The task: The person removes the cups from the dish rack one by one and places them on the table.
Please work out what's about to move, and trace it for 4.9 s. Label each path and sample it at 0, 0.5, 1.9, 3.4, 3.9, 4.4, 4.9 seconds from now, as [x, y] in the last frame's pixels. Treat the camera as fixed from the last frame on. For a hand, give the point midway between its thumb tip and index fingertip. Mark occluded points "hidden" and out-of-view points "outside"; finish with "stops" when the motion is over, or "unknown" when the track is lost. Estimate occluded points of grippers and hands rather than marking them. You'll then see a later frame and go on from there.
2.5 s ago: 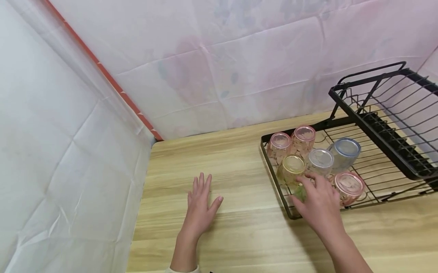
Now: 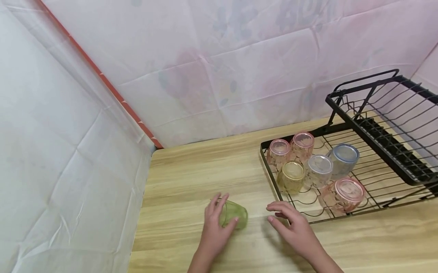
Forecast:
green plastic cup: [231, 215] [184, 201] [169, 176] [170, 184] stops
yellow plastic cup: [291, 177] [291, 177] [285, 176] [279, 209] [253, 225] [219, 218] [196, 204]
wide salmon-pink plastic cup: [343, 196] [343, 196] [343, 196] [343, 196] [343, 196] [343, 196] [352, 193]
left hand: [241, 208] [200, 195] [182, 171] [249, 221] [253, 222] [228, 215] [212, 204]
right hand: [276, 217] [298, 198] [289, 170] [295, 199] [268, 217] [308, 197] [366, 186]

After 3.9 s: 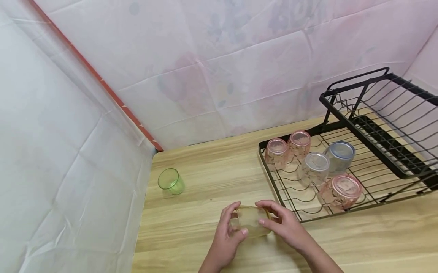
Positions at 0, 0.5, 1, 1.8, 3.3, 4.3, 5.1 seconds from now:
yellow plastic cup: [252, 221] [218, 216] [196, 204] [186, 187] stops
wide salmon-pink plastic cup: [340, 192] [340, 192] [347, 187] [345, 184] [314, 195] [258, 213] [228, 213]
left hand: [252, 219] [228, 213] [212, 203] [199, 184] [204, 206] [248, 214] [238, 209]
right hand: [267, 213] [305, 193] [360, 180] [348, 184] [329, 187] [270, 209] [286, 198]

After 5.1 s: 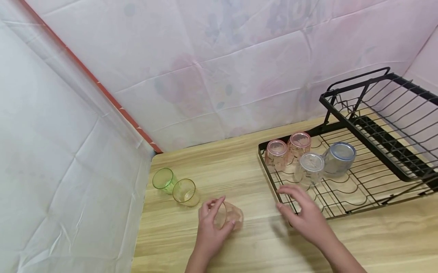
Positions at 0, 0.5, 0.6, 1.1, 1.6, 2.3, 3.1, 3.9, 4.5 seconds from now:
wide salmon-pink plastic cup: [227, 216] [206, 211] [206, 210] [204, 205] [205, 205] [204, 207] stops
clear plastic cup: [309, 169] [309, 169] [309, 169] [309, 169] [307, 168] [305, 173] [302, 184] [259, 211] [256, 212]
left hand: [237, 211] [222, 208] [222, 207] [219, 202] [220, 201] [220, 206] [227, 207] [257, 213] [256, 209]
right hand: [285, 201] [313, 185] [315, 184] [317, 173] [310, 167] [314, 169] [315, 179] [271, 206] [267, 207]

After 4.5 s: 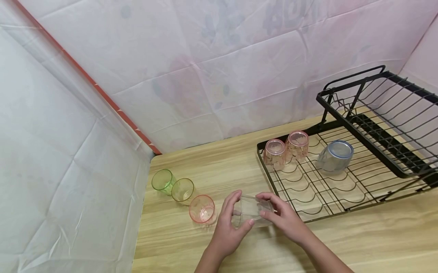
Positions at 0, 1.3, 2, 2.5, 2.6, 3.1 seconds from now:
clear plastic cup: [255, 211] [237, 207] [234, 195] [233, 190] [233, 189] [232, 185]
left hand: [255, 208] [256, 209] [251, 195] [250, 189] [250, 188] [250, 184]
right hand: [266, 206] [268, 207] [300, 180] [312, 168] [311, 168] [300, 167]

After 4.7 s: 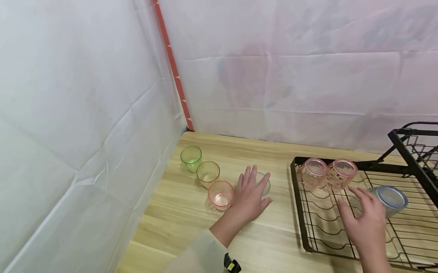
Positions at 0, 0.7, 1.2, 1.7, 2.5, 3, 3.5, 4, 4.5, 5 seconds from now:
blue plastic cup: [383, 201] [378, 201] [376, 201] [372, 202] [370, 215] [363, 232] [321, 226] [289, 228] [282, 231] [265, 228]
left hand: [279, 188] [246, 204] [246, 203] [246, 203] [246, 203] [243, 203] [258, 213] [278, 233] [280, 234] [276, 228]
right hand: [359, 196] [408, 208] [391, 197] [388, 195] [390, 209] [386, 227] [336, 223] [305, 224] [297, 226] [291, 227]

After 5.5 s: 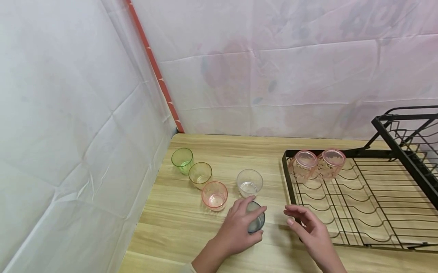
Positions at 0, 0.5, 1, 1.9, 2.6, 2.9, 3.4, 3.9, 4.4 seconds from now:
blue plastic cup: [253, 217] [252, 208] [251, 196] [251, 186] stops
narrow pink plastic cup: [330, 163] [330, 163] [330, 163] [331, 162] [328, 161] [327, 160] [326, 166] [327, 173] [331, 187]
left hand: [272, 224] [270, 214] [269, 199] [268, 187] [268, 184] [268, 185] [269, 187] [269, 198] [267, 212]
right hand: [297, 217] [306, 206] [326, 181] [320, 164] [329, 163] [331, 162] [335, 163] [339, 167] [346, 181]

